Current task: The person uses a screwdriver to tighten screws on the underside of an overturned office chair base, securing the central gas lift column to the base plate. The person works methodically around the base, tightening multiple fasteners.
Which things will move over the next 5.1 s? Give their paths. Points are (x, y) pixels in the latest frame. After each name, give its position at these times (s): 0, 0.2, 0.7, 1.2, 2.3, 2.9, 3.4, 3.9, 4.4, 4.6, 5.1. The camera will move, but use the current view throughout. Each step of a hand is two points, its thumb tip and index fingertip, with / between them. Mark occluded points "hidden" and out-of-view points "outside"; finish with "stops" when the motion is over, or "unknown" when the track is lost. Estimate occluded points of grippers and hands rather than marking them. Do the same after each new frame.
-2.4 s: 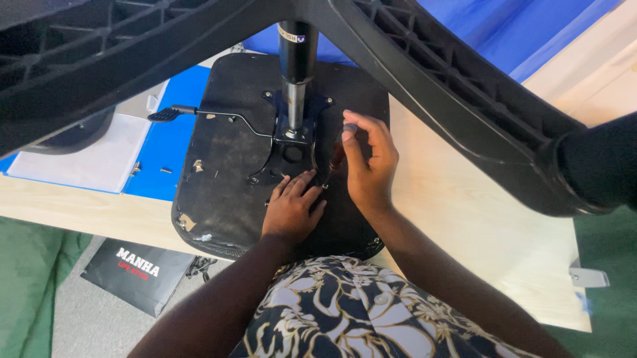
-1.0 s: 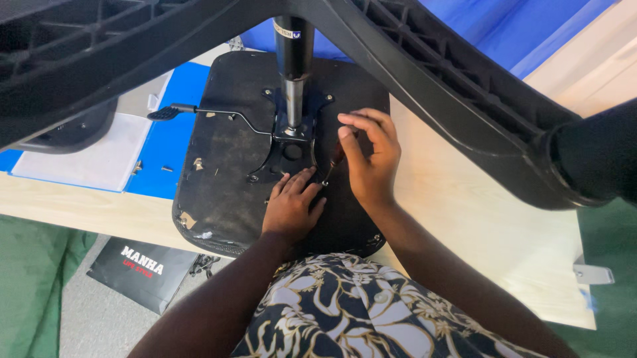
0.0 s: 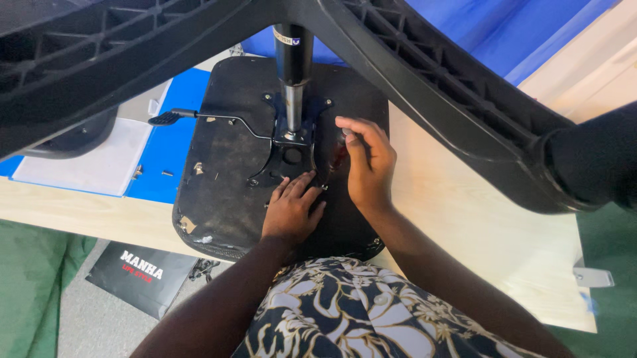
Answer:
right hand: (347, 134)/(341, 120) (336, 136)/(338, 126) (341, 136)/(341, 124) (350, 135)/(340, 124) (347, 133)/(340, 119) (337, 137)/(340, 120) (331, 137)/(335, 124) (336, 140)/(336, 127) (344, 136)/(336, 122) (333, 139)/(336, 126) (337, 137)/(335, 123)

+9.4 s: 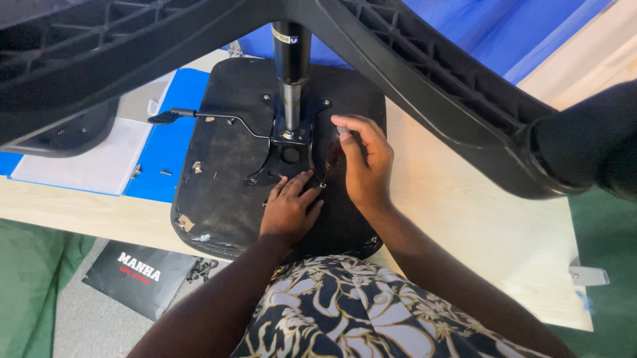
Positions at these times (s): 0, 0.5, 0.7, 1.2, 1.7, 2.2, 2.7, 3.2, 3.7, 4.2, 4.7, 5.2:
right hand: (342, 134)/(337, 120) (342, 134)/(337, 118) (334, 135)/(335, 123) (346, 131)/(338, 119) (339, 133)/(341, 117) (332, 137)/(335, 123) (339, 134)/(336, 120) (330, 137)/(336, 117) (346, 130)/(336, 118) (334, 135)/(336, 118) (327, 136)/(330, 124) (337, 133)/(335, 121)

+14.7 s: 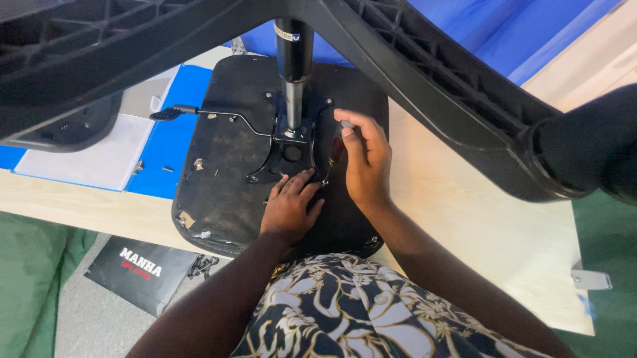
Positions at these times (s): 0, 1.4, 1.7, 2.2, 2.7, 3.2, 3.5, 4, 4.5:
right hand: (346, 129)/(339, 114) (330, 134)/(332, 117) (336, 131)/(333, 117) (346, 129)/(337, 115) (343, 129)/(340, 113) (339, 133)/(339, 115) (337, 135)/(337, 120) (349, 130)/(342, 118) (347, 135)/(339, 119)

